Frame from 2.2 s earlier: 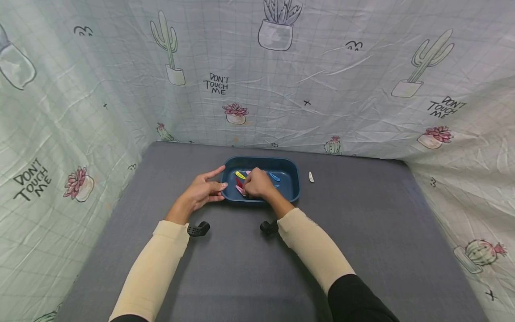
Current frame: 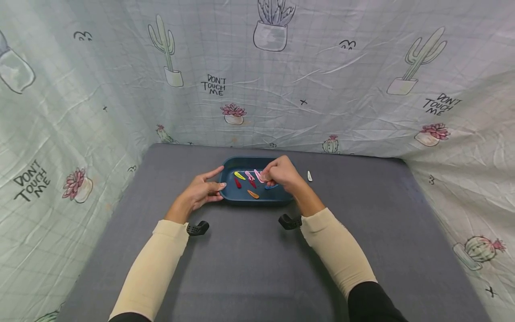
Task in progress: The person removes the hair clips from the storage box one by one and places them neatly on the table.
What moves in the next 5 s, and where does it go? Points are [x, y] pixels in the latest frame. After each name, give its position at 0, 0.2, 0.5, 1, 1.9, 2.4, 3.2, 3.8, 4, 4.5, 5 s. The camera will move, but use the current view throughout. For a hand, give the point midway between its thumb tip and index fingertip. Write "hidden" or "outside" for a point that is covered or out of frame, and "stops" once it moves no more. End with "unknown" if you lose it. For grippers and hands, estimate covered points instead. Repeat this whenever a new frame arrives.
light pink hair clip: [258, 175] [260, 174] [263, 173] [271, 168] [282, 166] [289, 166] [299, 166] [306, 166] [308, 166] [311, 166] [313, 166]
right hand: [260, 177] [262, 176] [265, 174] [273, 171] [283, 168] [290, 168] [300, 168] [307, 168] [309, 168] [312, 169] [314, 167]

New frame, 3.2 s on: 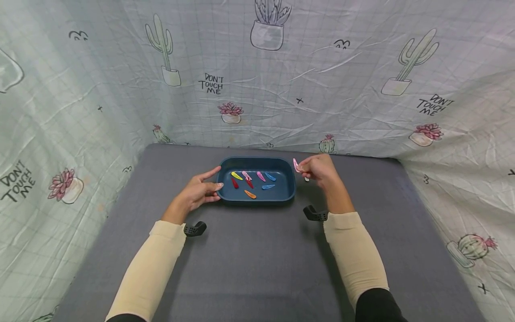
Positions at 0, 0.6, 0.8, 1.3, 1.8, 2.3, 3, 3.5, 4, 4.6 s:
light pink hair clip: [296, 165] [303, 166] [305, 166] [308, 165] [309, 165] [310, 165] [312, 168] stops
right hand: [297, 167] [304, 168] [305, 168] [308, 168] [311, 167] [312, 168] [313, 171] stops

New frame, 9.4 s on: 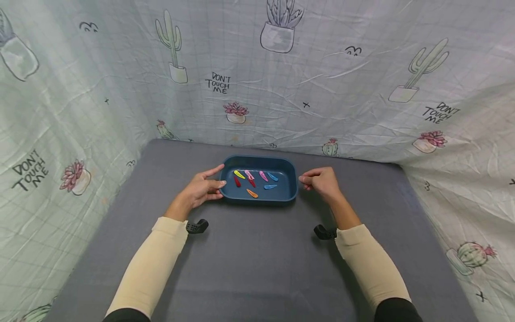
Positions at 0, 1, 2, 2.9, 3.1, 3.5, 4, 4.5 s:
right hand: [299, 179] [279, 179] [265, 184] [254, 192] [253, 193] [251, 193] [253, 195] [254, 191]

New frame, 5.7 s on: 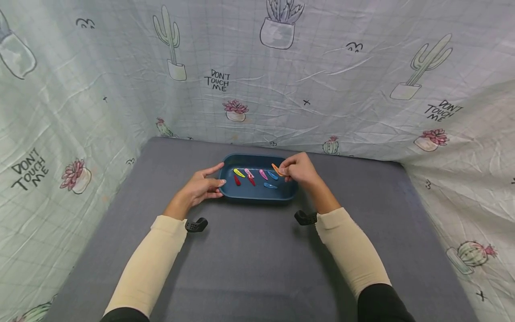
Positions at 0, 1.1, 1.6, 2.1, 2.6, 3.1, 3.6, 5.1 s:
orange hair clip: [277, 169] [309, 164] [314, 164] [321, 165] [325, 166] [327, 167] [326, 170] [325, 173]
right hand: [278, 170] [311, 166] [316, 167] [323, 167] [326, 169] [328, 170] [328, 172] [326, 174]

